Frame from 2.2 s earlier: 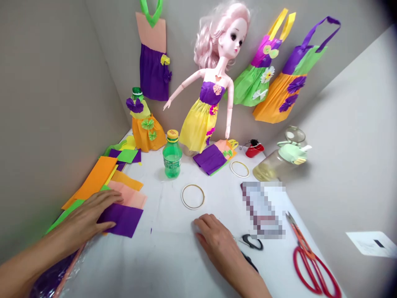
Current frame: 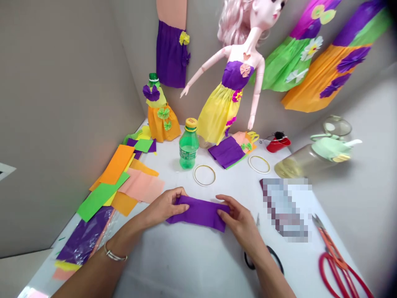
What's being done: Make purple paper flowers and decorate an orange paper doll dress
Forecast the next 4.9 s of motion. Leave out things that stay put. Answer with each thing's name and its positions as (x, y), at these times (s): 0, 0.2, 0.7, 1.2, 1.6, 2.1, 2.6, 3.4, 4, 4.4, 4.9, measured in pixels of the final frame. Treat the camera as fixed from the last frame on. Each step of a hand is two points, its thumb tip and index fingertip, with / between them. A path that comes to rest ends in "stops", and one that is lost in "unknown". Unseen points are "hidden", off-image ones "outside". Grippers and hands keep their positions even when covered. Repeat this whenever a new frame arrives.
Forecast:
purple paper strip: (198, 213) (201, 210) (200, 209) (129, 163) stops
peach paper strip: (141, 186) (141, 186) (141, 186) (141, 186) (143, 183) (174, 207) (196, 209) (179, 204) (174, 207) (173, 209) (186, 205)
left hand: (193, 207)/(187, 204) (185, 200)/(179, 198) (181, 199)/(177, 197) (121, 169)/(118, 164) (141, 198)/(151, 195) (193, 233)/(199, 234) (170, 208)/(174, 189) (155, 193)/(144, 198) (142, 190)/(135, 191) (137, 193)/(134, 190) (176, 217)/(180, 192)
right hand: (216, 209)/(214, 198) (220, 207)/(219, 197) (224, 207)/(222, 197) (223, 204)/(222, 197) (221, 206)/(219, 199) (208, 218)/(202, 201) (222, 212)/(218, 201) (227, 205)/(228, 212) (234, 202)/(229, 202) (236, 200)/(231, 200) (217, 214)/(215, 209)

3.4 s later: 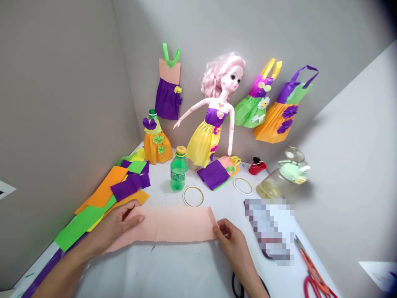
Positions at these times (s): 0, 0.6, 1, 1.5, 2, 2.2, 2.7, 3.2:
peach paper strip: (167, 225) (163, 228) (163, 230) (175, 226) (158, 219) (116, 193) (139, 187) (186, 240)
left hand: (145, 215)/(134, 220) (133, 212)/(125, 213) (128, 214)/(124, 212) (164, 239)/(170, 214) (150, 227)/(152, 226) (113, 201)/(113, 204) (140, 204)/(138, 203) (185, 239)/(172, 244)
right hand: (213, 227)/(215, 234) (219, 222)/(215, 223) (221, 221)/(217, 222) (204, 236)/(203, 232) (189, 250)/(186, 243) (188, 251)/(183, 246) (188, 250)/(181, 244) (203, 224)/(189, 229)

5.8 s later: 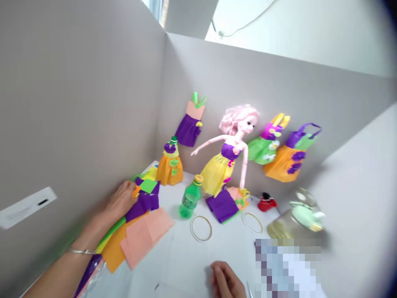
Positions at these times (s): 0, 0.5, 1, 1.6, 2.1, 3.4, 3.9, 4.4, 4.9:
small folded orange paper: (136, 192) (138, 178) (174, 255) (186, 264) (183, 259) (181, 260) (181, 257) (184, 261) (188, 263)
left hand: (138, 195)/(139, 190) (136, 177)/(137, 179) (184, 237)/(178, 238) (184, 253)/(181, 255) (183, 252)/(179, 255) (185, 256)/(183, 253) (187, 258)/(185, 252) (187, 255)/(185, 253) (184, 250)/(186, 249)

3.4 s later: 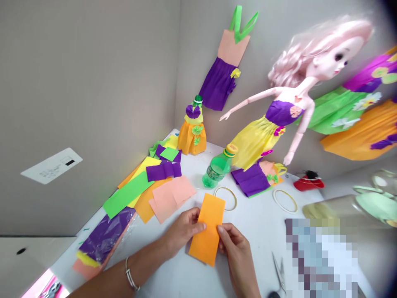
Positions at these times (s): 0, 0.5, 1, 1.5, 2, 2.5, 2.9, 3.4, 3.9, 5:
small folded orange paper: (207, 229) (206, 227) (208, 230) (213, 233) (210, 239) (212, 226) (212, 222) stops
peach paper strip: (172, 197) (172, 197) (172, 197) (172, 197) (172, 197) (172, 197) (172, 197) (173, 193) (169, 179) hidden
large orange paper sheet: (145, 204) (145, 204) (145, 204) (145, 204) (145, 204) (145, 204) (145, 204) (145, 204) (145, 204) (137, 138)
left hand: (210, 225)/(207, 221) (212, 227)/(209, 220) (212, 224)/(209, 221) (209, 219)/(210, 218) (205, 219)/(206, 225) (212, 223)/(206, 220) (210, 223)/(205, 222) (181, 213)/(187, 191) (155, 182)/(162, 181) (134, 131)/(132, 132)
right hand: (218, 225)/(216, 236) (216, 227)/(213, 230) (219, 227)/(216, 227) (224, 226)/(221, 223) (225, 227)/(223, 232) (219, 228)/(217, 229) (215, 228)/(214, 237) (219, 227)/(219, 234) stops

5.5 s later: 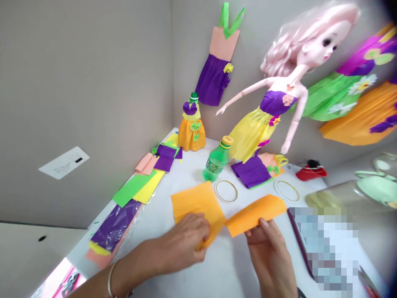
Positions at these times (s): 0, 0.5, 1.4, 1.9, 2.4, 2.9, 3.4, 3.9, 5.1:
small folded orange paper: (256, 215) (206, 223) (151, 170) stops
large orange paper sheet: (171, 193) (202, 244) (205, 234) (217, 230) (194, 245) (193, 242) (193, 239) (194, 241) (194, 242)
right hand: (259, 216)/(255, 213) (217, 226)/(213, 230) (219, 213)/(219, 195) (253, 247)/(235, 244) outside/(202, 293) outside (179, 293)/(169, 264) outside unknown

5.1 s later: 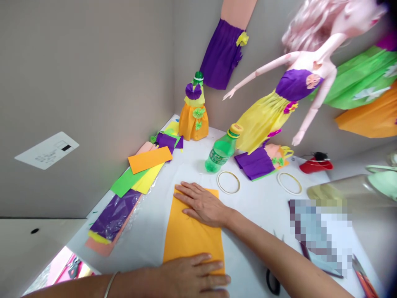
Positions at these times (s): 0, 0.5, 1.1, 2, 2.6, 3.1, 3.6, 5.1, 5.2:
small folded orange paper: (150, 160) (150, 160) (150, 160) (150, 160) (147, 160) (164, 154) (204, 237) (211, 202) (210, 201)
large orange paper sheet: (194, 232) (196, 233) (195, 234) (180, 226) (171, 223) (167, 217) (154, 166) stops
black-handled scissors: (275, 268) (275, 268) (275, 268) hidden hidden hidden hidden (246, 255) (245, 250)
left hand: outside/(226, 296) outside/(231, 267) unknown

